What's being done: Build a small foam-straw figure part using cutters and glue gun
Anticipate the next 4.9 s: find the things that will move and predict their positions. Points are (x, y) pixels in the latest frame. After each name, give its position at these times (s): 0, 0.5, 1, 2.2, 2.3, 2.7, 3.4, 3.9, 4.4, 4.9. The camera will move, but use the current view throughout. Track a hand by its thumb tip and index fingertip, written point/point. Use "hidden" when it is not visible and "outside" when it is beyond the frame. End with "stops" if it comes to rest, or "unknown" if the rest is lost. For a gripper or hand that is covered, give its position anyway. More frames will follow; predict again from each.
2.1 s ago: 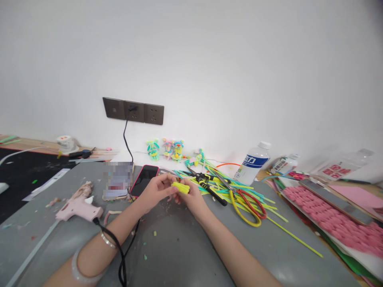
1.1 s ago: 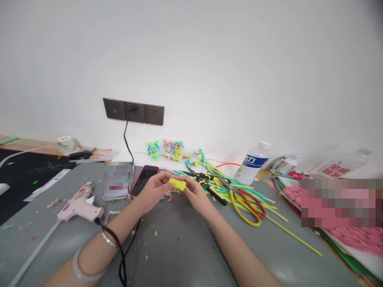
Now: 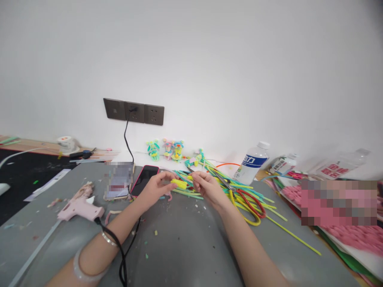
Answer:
yellow fuzzy stem bundle: (179, 184) (177, 183) (176, 184) (178, 195) (178, 195) (178, 194) (178, 191) (176, 223) (174, 221) (172, 222)
left hand: (179, 185)/(175, 183) (176, 181)/(175, 177) (175, 179)/(174, 177) (182, 190)/(177, 191) (181, 190)/(177, 191) (181, 189)/(178, 190) (180, 186)/(176, 186) (177, 183)/(173, 184) stops
right hand: (193, 174)/(192, 178) (194, 175)/(194, 178) (191, 179)/(192, 182) (182, 194)/(186, 193) (182, 193)/(186, 192) (181, 191)/(186, 191) (185, 182)/(188, 185) (185, 185)/(188, 189) (170, 236)/(177, 220) (171, 237)/(175, 220)

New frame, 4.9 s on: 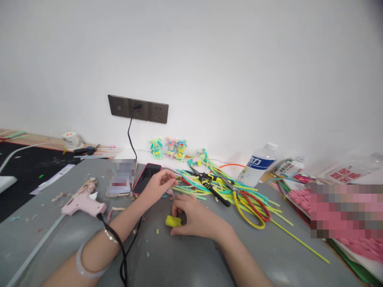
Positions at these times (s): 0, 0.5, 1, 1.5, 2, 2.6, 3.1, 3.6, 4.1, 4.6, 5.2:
yellow fuzzy stem bundle: (174, 221) (182, 187) (183, 185) (181, 181) (182, 183) (183, 183) (182, 182) (182, 183) (181, 184) (179, 180) (179, 181)
left hand: (176, 179)/(175, 180) (177, 175)/(177, 177) (183, 187)/(180, 180) (180, 184)/(178, 180) (180, 185)/(180, 182) (181, 184)/(181, 181) (182, 183)/(181, 183) stops
right hand: (173, 236)/(177, 219) (185, 190)/(184, 186) (184, 187)/(183, 181) (182, 185)/(183, 179) (183, 184)/(184, 184) (184, 185)/(186, 186) (185, 184)/(185, 185) (185, 184)/(185, 186) (186, 186)/(185, 187) (187, 183)/(184, 182) (201, 172)/(198, 179)

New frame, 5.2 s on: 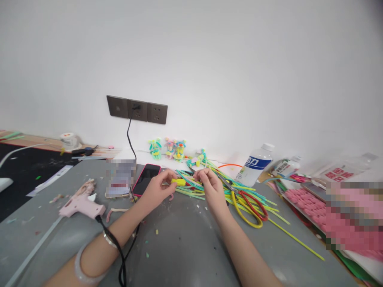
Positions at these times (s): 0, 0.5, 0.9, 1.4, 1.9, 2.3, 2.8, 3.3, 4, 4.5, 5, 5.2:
yellow fuzzy stem bundle: (178, 182) (178, 179) (178, 179) (179, 181) (180, 186) (179, 185) (170, 196) (168, 198) (167, 197) (206, 166) (180, 183) (179, 183)
left hand: (178, 183)/(176, 182) (174, 181)/(174, 179) (174, 182)/(174, 180) (179, 183)/(176, 181) (179, 186)/(178, 186) (180, 187)/(180, 182) (184, 197)/(191, 183) (183, 195)/(195, 195) (184, 196)/(193, 190) (163, 167)/(165, 180) (182, 184)/(180, 184) (181, 183)/(178, 184)
right hand: (200, 172)/(197, 179) (184, 189)/(185, 192) (192, 189)/(188, 192) (185, 183)/(183, 179) (182, 185)/(183, 186) (183, 184)/(184, 185) (176, 198)/(172, 192) (175, 196)/(172, 193) (175, 197)/(171, 190) (208, 168)/(211, 173) (182, 185)/(187, 186) (182, 185)/(186, 185)

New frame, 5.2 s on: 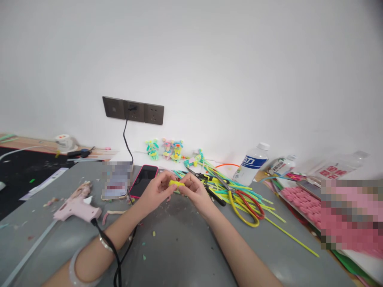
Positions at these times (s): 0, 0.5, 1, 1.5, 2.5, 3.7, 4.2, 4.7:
yellow fuzzy stem bundle: (177, 183) (178, 186) (180, 184) (178, 186) (180, 183) (175, 185) (171, 181) (170, 176)
scissors with yellow and red handles: (238, 199) (238, 199) (238, 199) (238, 199) (238, 199) (246, 192) (235, 182) (205, 178)
left hand: (178, 184)/(175, 184) (177, 184)/(173, 187) (178, 184)/(179, 183) (179, 184)/(176, 186) (181, 190)/(181, 185) (181, 193)/(181, 187) (177, 185)/(174, 189) (173, 176)/(174, 180)
right hand: (179, 185)/(183, 186) (178, 186)/(178, 186) (182, 183)/(183, 183) (179, 185)/(184, 187) (184, 181)/(181, 172) (251, 199)/(252, 192) (224, 180)/(230, 187) (200, 175)/(206, 178)

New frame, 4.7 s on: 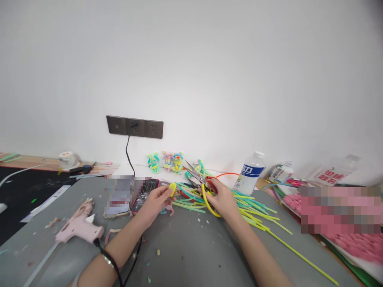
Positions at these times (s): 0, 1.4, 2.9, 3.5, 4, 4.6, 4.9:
scissors with yellow and red handles: (206, 189) (203, 196) (201, 197) (202, 197) (200, 199) stops
right hand: (201, 187)/(208, 189) (198, 198)/(202, 195) (195, 200)/(201, 199) (196, 199)/(203, 200) (194, 203)/(200, 202) (195, 202)/(205, 207) (195, 202)/(204, 207)

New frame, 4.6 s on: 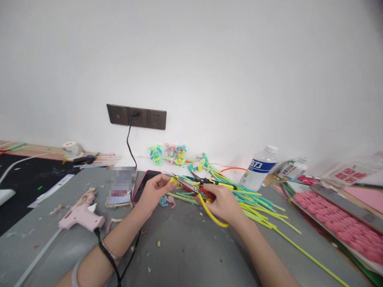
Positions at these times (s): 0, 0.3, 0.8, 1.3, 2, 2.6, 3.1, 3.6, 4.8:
scissors with yellow and red handles: (203, 196) (204, 196) (203, 196) (204, 197) (201, 196) (196, 198) (195, 198) (196, 198) (244, 198)
left hand: (177, 183)/(171, 186) (177, 183)/(171, 187) (176, 183)/(171, 187) (177, 183)/(172, 186) (168, 174)/(178, 188) (170, 176)/(168, 195) (170, 177)/(167, 195) (173, 179)/(170, 198) (170, 176)/(170, 192)
right hand: (197, 196)/(207, 201) (197, 197)/(207, 202) (196, 196)/(206, 202) (198, 197)/(208, 202) (195, 195)/(202, 199) (190, 198)/(198, 204) (187, 200)/(194, 199) (189, 199)/(196, 202) (236, 199)/(246, 205)

